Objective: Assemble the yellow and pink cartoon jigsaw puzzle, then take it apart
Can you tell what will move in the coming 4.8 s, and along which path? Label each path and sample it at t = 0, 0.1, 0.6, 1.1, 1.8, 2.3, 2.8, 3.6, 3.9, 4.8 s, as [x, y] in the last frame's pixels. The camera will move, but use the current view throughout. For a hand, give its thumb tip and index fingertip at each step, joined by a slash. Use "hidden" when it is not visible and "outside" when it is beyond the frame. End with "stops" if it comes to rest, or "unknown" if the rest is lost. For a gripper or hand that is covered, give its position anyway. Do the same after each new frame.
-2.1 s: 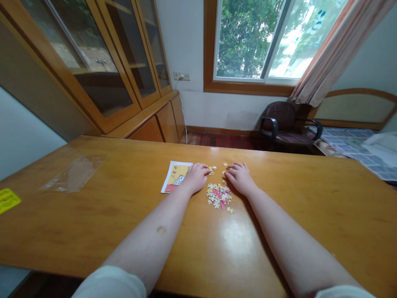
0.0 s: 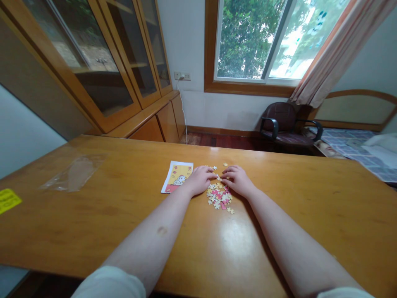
right hand: [222, 179]/[221, 179] [222, 180]/[221, 180] [223, 177]/[222, 178] [226, 182]/[219, 183] [224, 189]/[222, 186] [228, 182]/[224, 185] [224, 181]/[222, 180] [229, 178]/[224, 179] [230, 176]/[224, 178] [226, 181]/[219, 181]

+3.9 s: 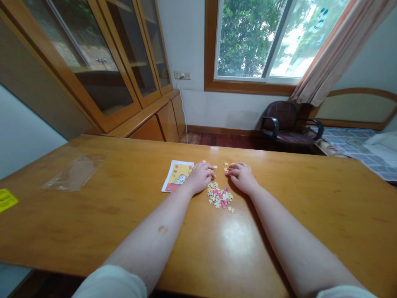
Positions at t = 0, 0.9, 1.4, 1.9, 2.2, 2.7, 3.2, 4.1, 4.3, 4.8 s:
left hand: [210, 176]/[215, 180] [210, 178]/[217, 180] [208, 175]/[215, 176] [209, 178]/[214, 181] [210, 185]/[215, 184] [209, 181]/[215, 179] [207, 176]/[212, 178] [212, 184]/[222, 183] [211, 179]/[218, 179] [210, 177]/[216, 178]
right hand: [230, 176]/[225, 177] [226, 180]/[219, 180] [219, 187]/[216, 184] [224, 175]/[226, 177] [226, 173]/[225, 173] [222, 180]/[219, 182] [226, 173]/[225, 177] [225, 174]/[222, 178] [222, 179]/[220, 182] [222, 182]/[224, 190]

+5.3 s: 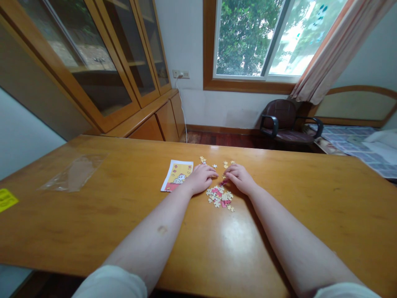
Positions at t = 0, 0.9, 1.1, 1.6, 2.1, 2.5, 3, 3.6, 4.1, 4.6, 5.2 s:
left hand: [211, 179]/[219, 178] [212, 176]/[207, 162] [213, 175]/[207, 161] [214, 177]/[208, 160] [210, 172]/[204, 158] [211, 171]/[205, 158] [197, 165]/[199, 159] [193, 164]/[181, 158] [210, 188]/[211, 186] [210, 188]/[212, 188] [208, 187]/[207, 187]
right hand: [225, 173]/[224, 182] [222, 178]/[221, 166] [225, 174]/[225, 164] [218, 177]/[218, 166] [221, 175]/[226, 161] [221, 174]/[221, 163] [225, 175]/[221, 172] [226, 174]/[222, 172] [216, 188]/[214, 187] [217, 185]/[218, 187] [221, 176]/[221, 178]

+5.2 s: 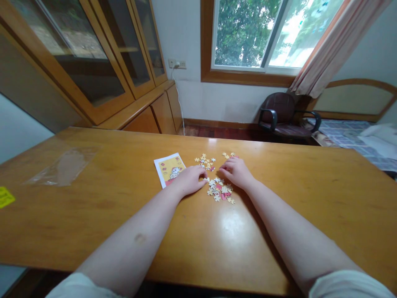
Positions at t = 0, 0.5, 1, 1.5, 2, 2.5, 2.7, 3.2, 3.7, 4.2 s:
left hand: [207, 180]/[206, 180] [210, 177]/[213, 176] [211, 183]/[213, 183] [209, 180]/[211, 180] [210, 182]/[212, 179] [209, 176]/[209, 178] [203, 172]/[201, 175] [204, 172]/[204, 172] [208, 176]/[212, 176] [206, 174]/[209, 174]
right hand: [220, 169]/[220, 171] [224, 165]/[224, 167] [217, 176]/[216, 177] [214, 181]/[214, 180] [215, 176]/[217, 177] [226, 166]/[225, 166] [219, 177]/[218, 176] [218, 182]/[218, 180] [220, 173]/[221, 171] [222, 173]/[221, 171]

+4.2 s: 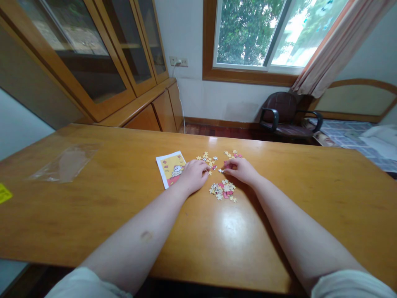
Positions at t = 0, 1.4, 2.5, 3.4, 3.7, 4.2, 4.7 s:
right hand: [224, 171]/[223, 169] [227, 180]/[226, 179] [233, 167]/[231, 168] [232, 167]/[232, 168] [230, 181]/[223, 180] [230, 173]/[230, 172] [228, 190]/[223, 187]

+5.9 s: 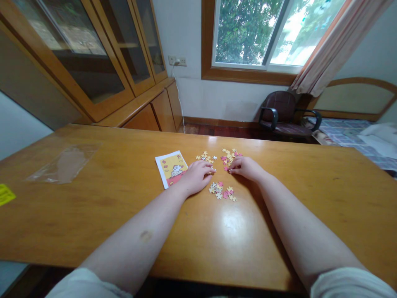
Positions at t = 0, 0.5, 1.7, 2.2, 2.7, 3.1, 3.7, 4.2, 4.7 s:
left hand: [211, 175]/[216, 174] [215, 184]/[221, 183] [214, 186]/[217, 185] [212, 178]/[214, 177] [216, 186]/[212, 183] [217, 193]/[213, 186] [212, 188]/[215, 186] [213, 189]/[214, 186] [210, 186]/[213, 185]
right hand: [229, 172]/[228, 172] [231, 164]/[228, 165] [228, 166]/[232, 168] [221, 187]/[218, 183] [221, 184]/[221, 183] [225, 170]/[225, 171] [222, 181]/[220, 181] [220, 179]/[218, 180] [224, 169]/[224, 173]

